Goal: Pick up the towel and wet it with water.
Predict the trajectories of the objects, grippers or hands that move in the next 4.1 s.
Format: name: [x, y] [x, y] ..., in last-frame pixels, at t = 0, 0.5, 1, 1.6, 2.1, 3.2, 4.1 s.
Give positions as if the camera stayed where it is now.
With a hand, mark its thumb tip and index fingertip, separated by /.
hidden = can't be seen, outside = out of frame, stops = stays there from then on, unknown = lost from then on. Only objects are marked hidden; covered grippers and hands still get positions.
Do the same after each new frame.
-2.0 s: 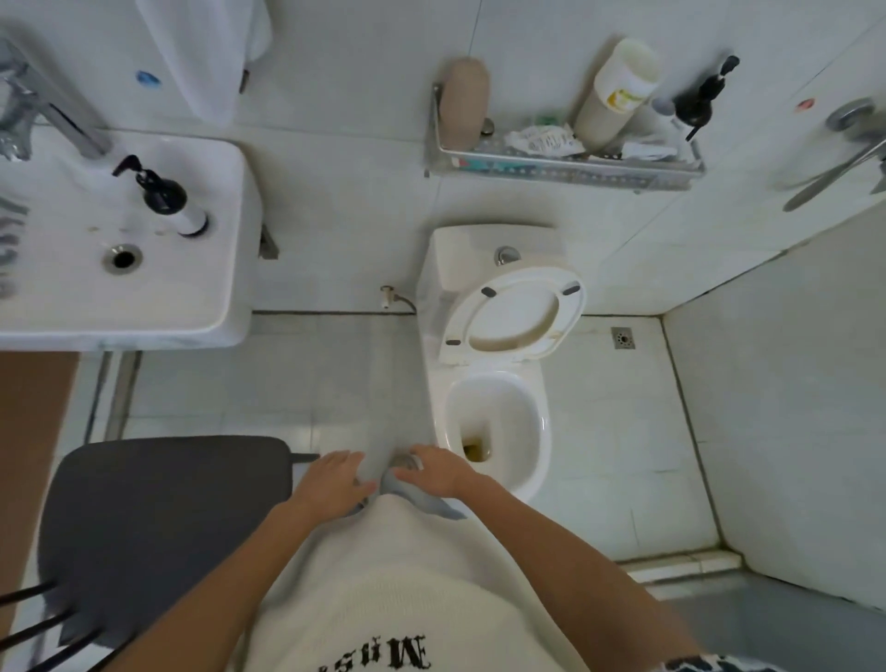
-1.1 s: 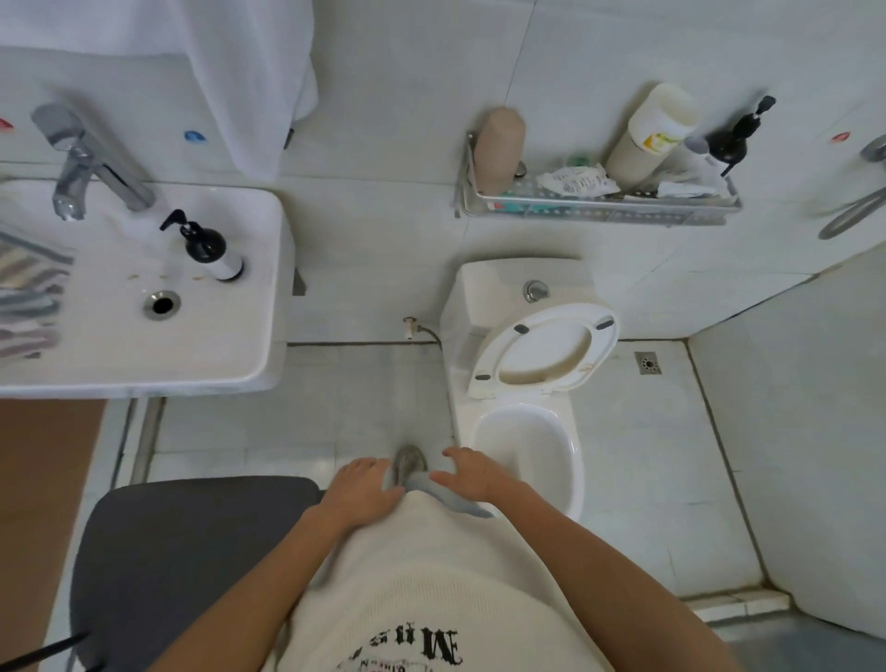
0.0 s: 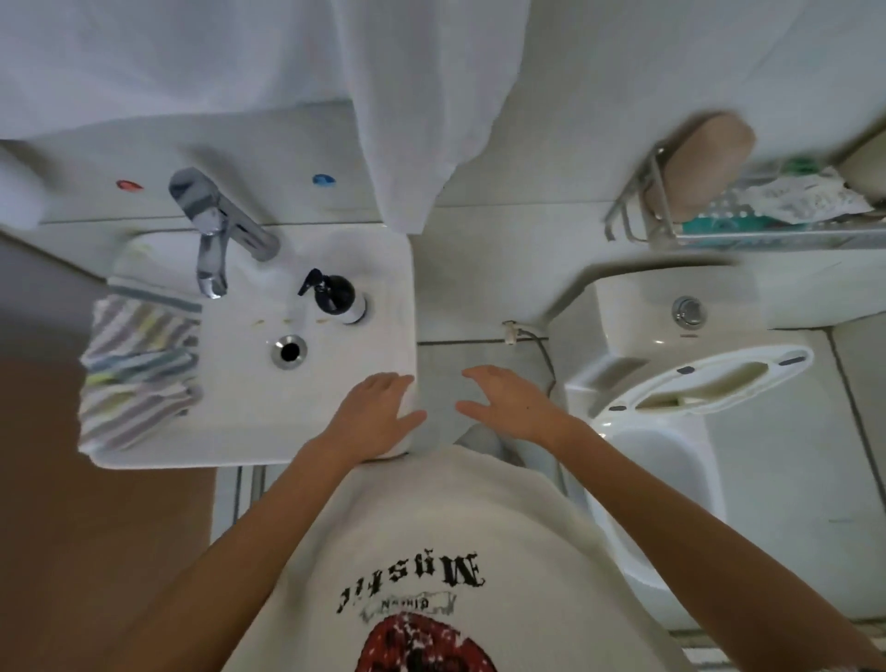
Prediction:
pink and white striped towel: [136, 413] [136, 413] [136, 413] [136, 413] [134, 406] [199, 360] [262, 341]
left hand: [421, 408]/[407, 371] [262, 386]/[270, 356] [262, 362]/[262, 325] [176, 399]/[172, 365] [99, 391]/[93, 379] [167, 324]/[158, 340] [245, 318]/[250, 306]
right hand: [456, 402]/[464, 368] [279, 389]/[305, 357] [291, 380]/[295, 341] [250, 359]/[254, 333] [248, 369]/[248, 351] [229, 350]/[219, 320] [251, 326]/[252, 327]

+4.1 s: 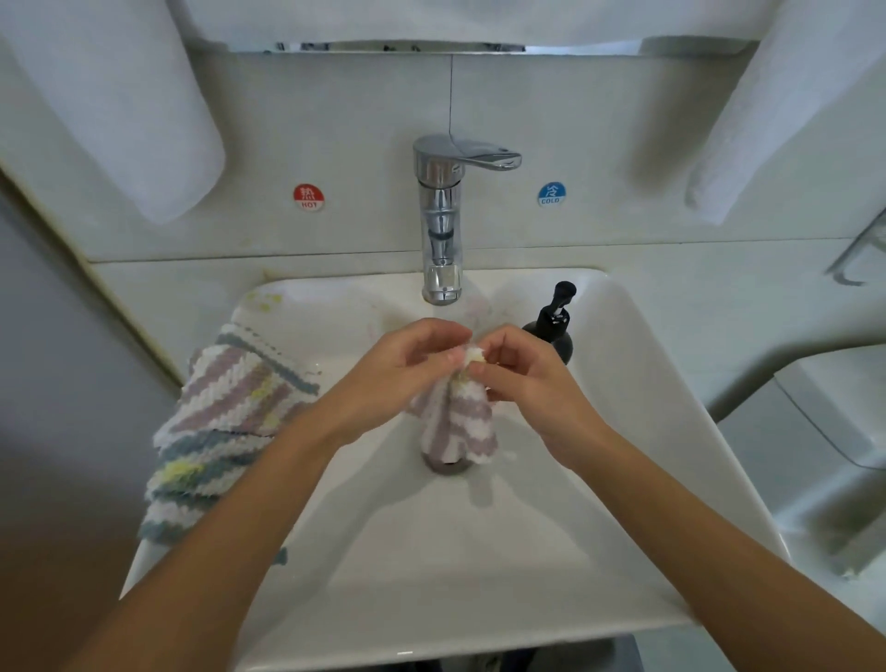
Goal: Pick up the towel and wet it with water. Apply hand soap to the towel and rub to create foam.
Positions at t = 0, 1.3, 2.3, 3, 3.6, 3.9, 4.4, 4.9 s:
pink and white striped towel: [457, 409] [418, 384] [409, 416] [435, 414] [526, 388] [520, 399] stops
left hand: [462, 352]/[472, 334] [467, 351]/[443, 359] [468, 376]/[421, 382] [471, 375]/[467, 354] [546, 363]/[540, 325] [552, 363]/[534, 329] [555, 353]/[531, 326] [555, 363]/[524, 331]
right hand: [466, 368]/[473, 366] [476, 133]/[484, 151] [477, 171]/[478, 121] [485, 230]/[492, 155] [557, 322]/[561, 282] [542, 340]/[547, 288] [540, 336]/[545, 298] [554, 328]/[547, 294]

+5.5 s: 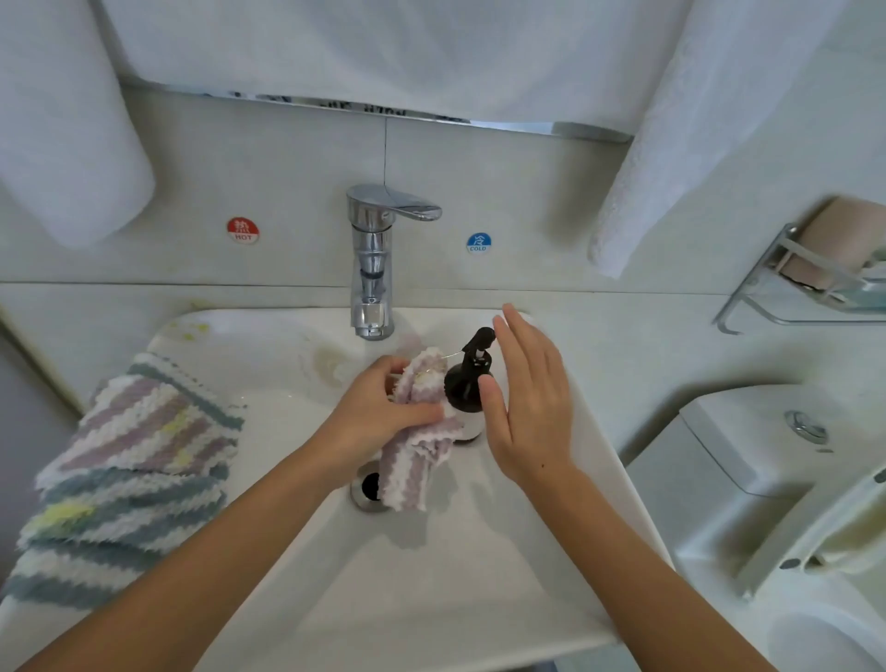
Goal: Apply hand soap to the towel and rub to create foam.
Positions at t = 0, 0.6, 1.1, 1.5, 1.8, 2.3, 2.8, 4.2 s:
pink and white striped towel: [417, 434] [379, 420] [392, 448] [400, 442] [389, 439] [377, 403] [371, 412] [401, 410]
left hand: [446, 409]/[426, 372] [374, 403]/[387, 370] [381, 435]/[390, 417] [390, 431]/[398, 414] [368, 424]/[377, 405] [343, 387]/[343, 379] [349, 399]/[355, 381] [388, 339]/[393, 380]
right hand: [493, 361]/[496, 317] [378, 410]/[389, 388] [423, 435]/[440, 435] [436, 421]/[451, 418] [444, 416]/[456, 419] [410, 421]/[394, 393] [404, 401]/[428, 407] [408, 338]/[421, 372]

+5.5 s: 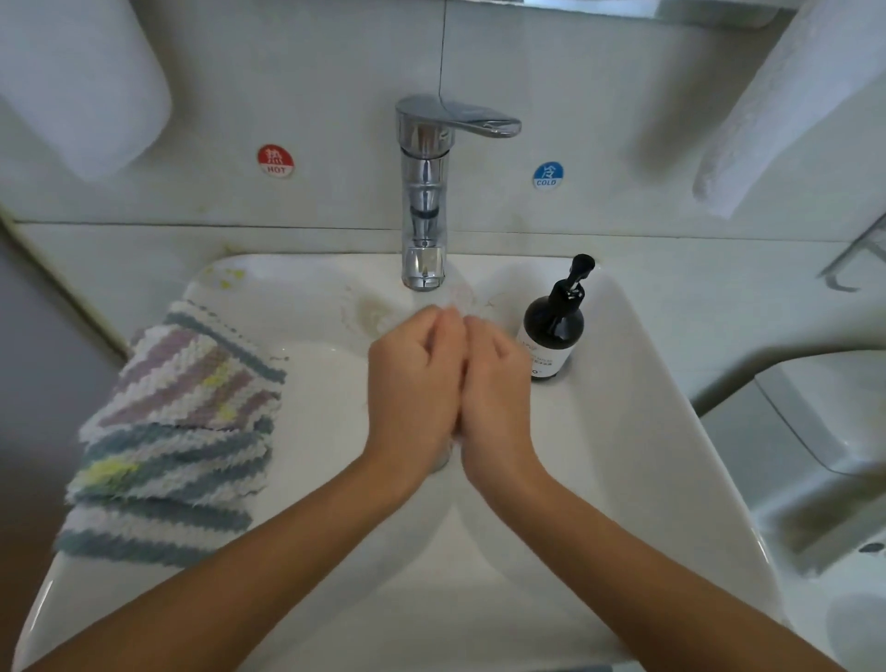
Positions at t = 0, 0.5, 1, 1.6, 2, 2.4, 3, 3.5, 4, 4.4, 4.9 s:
pink and white striped towel: hidden [436, 379] hidden hidden hidden hidden [445, 369] [465, 366] [485, 363] [470, 371] [446, 378]
left hand: [446, 308]/[444, 364] [416, 310]/[423, 362] [447, 319]/[448, 376] [443, 323]/[451, 378] [455, 334]/[451, 385] [468, 331]/[460, 389] [424, 301]/[431, 357] [464, 324]/[462, 383] [471, 324]/[466, 382] [456, 302]/[459, 371] [425, 307]/[438, 366]
right hand: [459, 327]/[463, 367] [437, 330]/[448, 367] [449, 334]/[455, 355] [450, 330]/[469, 349] [457, 335]/[462, 351] [464, 324]/[480, 336] [440, 331]/[443, 368] [464, 311]/[480, 343] [471, 316]/[491, 346] [467, 320]/[467, 366] [442, 325]/[445, 375]

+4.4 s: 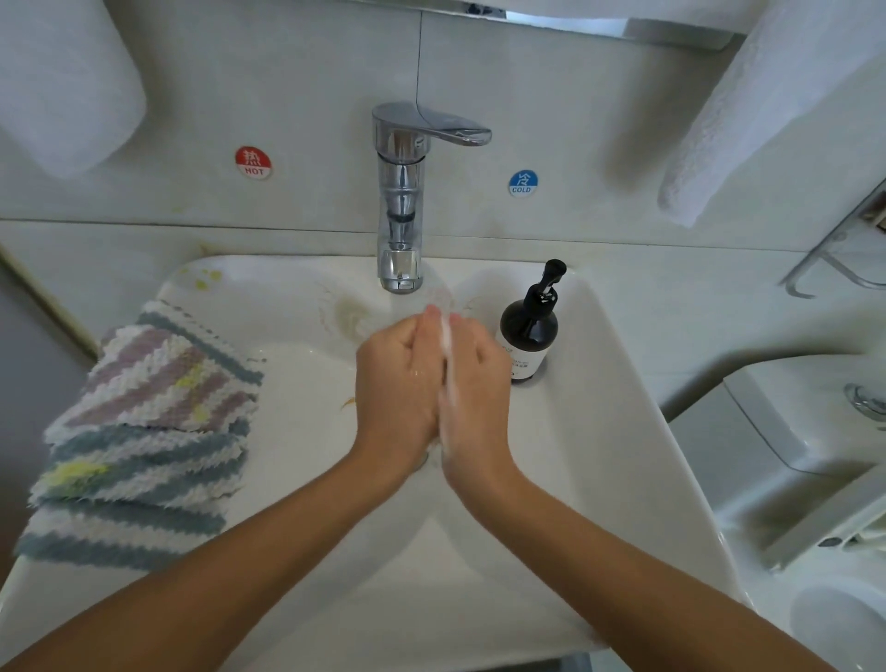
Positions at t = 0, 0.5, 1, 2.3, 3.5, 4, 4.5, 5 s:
pink and white striped towel: [444, 371] [421, 378] [423, 368] [404, 367] [424, 350] [420, 338] [437, 346] [451, 359]
left hand: [430, 304]/[433, 372] [401, 309]/[413, 367] [438, 311]/[405, 347] [400, 307]/[402, 344] [405, 375]/[426, 368] [437, 352]/[428, 350] [422, 311]/[408, 350] [434, 315]/[435, 385]
right hand: [442, 322]/[441, 366] [418, 327]/[420, 375] [424, 298]/[435, 320] [422, 329]/[455, 350] [450, 348]/[454, 329] [447, 279]/[477, 335] [442, 294]/[466, 335] [437, 306]/[458, 335]

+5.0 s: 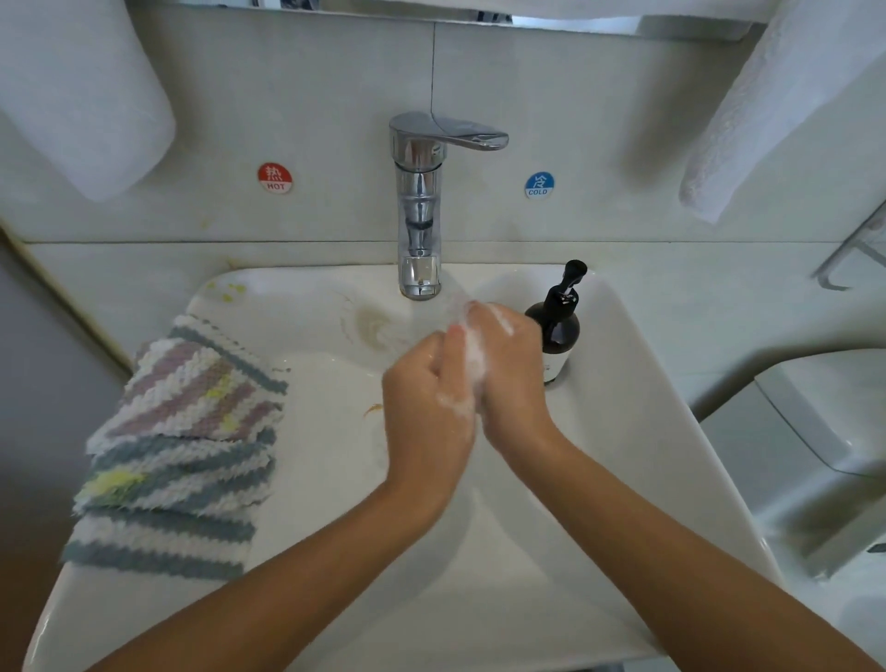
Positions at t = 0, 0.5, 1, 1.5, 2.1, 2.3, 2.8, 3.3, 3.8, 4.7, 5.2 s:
pink and white striped towel: [473, 363] [474, 368] [456, 378] [436, 387] [425, 383] [481, 367] [462, 368] [456, 370] [469, 370] [471, 363] [451, 376]
left hand: [455, 320]/[459, 390] [451, 325]/[458, 382] [436, 324]/[437, 370] [418, 325]/[412, 376] [405, 317]/[403, 362] [460, 325]/[457, 385] [441, 317]/[436, 367] [439, 303]/[437, 350] [447, 331]/[446, 382] [458, 339]/[444, 390] [425, 326]/[425, 365]
right hand: [458, 311]/[480, 338] [459, 335]/[477, 353] [448, 353]/[467, 377] [430, 344]/[441, 376] [424, 347]/[441, 377] [462, 314]/[471, 338] [450, 327]/[461, 356] [452, 322]/[459, 357] [447, 328]/[452, 350] [449, 325]/[462, 344] [435, 330]/[432, 350]

